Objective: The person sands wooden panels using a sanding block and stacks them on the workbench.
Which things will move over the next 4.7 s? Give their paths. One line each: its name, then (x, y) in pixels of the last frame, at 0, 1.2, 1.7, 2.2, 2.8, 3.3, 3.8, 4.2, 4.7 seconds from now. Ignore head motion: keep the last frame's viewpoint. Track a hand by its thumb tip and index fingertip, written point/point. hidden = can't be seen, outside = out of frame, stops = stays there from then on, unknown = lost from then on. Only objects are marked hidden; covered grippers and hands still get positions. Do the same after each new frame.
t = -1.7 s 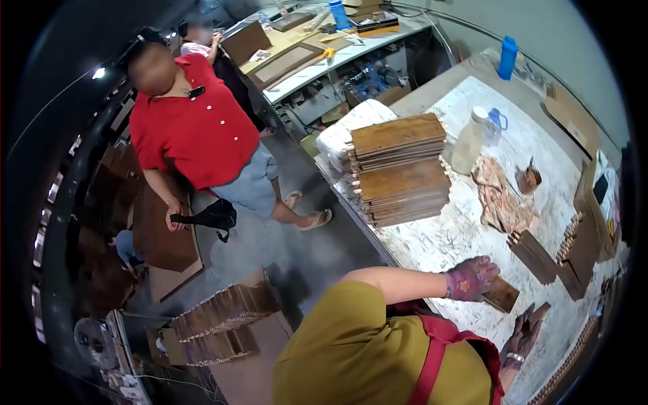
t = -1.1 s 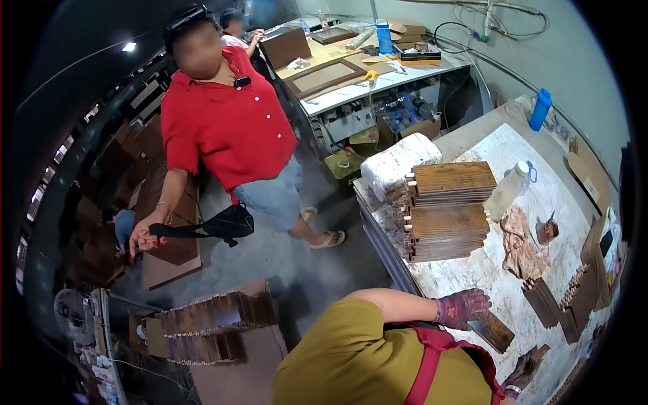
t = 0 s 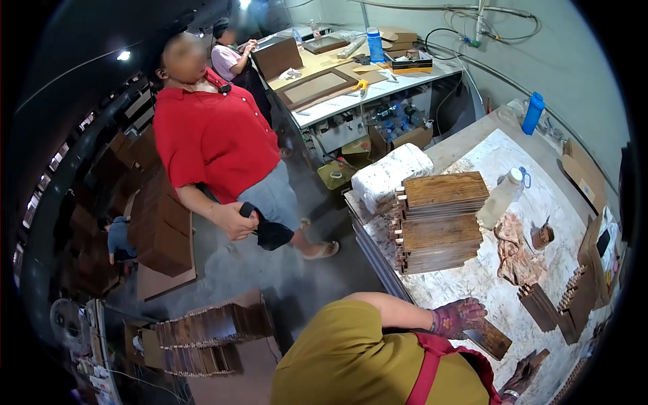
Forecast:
right hand: (525, 365)/(539, 358) (535, 363)/(533, 354) (535, 363)/(536, 352) (533, 361)/(535, 350) (514, 361)/(519, 354) (536, 363)/(533, 356) (519, 367)/(530, 358) (523, 361)/(533, 352) (533, 361)/(533, 351)

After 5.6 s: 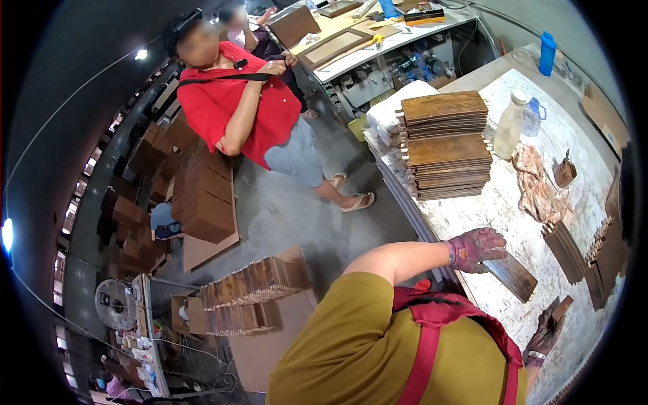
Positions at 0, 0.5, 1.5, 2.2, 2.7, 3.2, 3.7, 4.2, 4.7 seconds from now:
sanding block: (561, 309) (566, 305) (563, 309) (564, 309) (564, 308) (561, 312) (543, 327) (539, 292) (512, 327)
glossy brown wooden panel: (509, 274) (507, 274) (508, 273) (508, 273) (508, 274) (509, 271) (522, 277) (517, 278) (516, 277)
left hand: (484, 272)/(504, 254) (485, 273)/(504, 256) (484, 271)/(503, 253) (485, 273)/(504, 253) (485, 273)/(504, 254) (485, 268)/(504, 255) (514, 288)/(535, 271) stops
right hand: (560, 319)/(561, 306) (565, 313)/(561, 302) (560, 315)/(561, 307) (562, 317)/(562, 306) (562, 316)/(560, 305) (548, 313)/(556, 305) (548, 330)/(546, 325) (541, 295)/(540, 294) (516, 330)/(521, 326)

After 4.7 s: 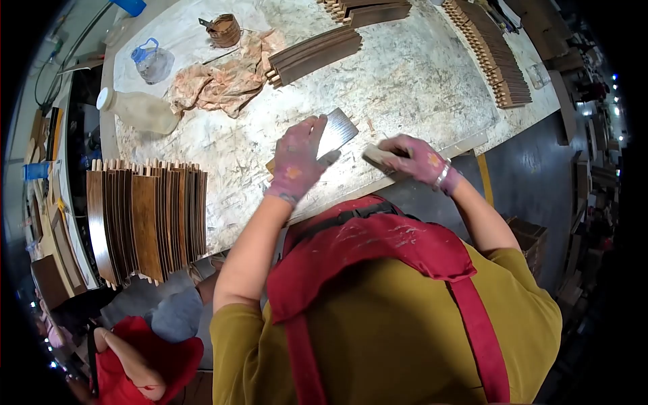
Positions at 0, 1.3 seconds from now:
sanding block: (380, 158) (283, 181)
glossy brown wooden panel: (316, 145) (340, 147)
left hand: (331, 149)/(320, 118) (349, 158)/(346, 140)
right hand: (386, 156)/(382, 141) (301, 181)/(284, 169)

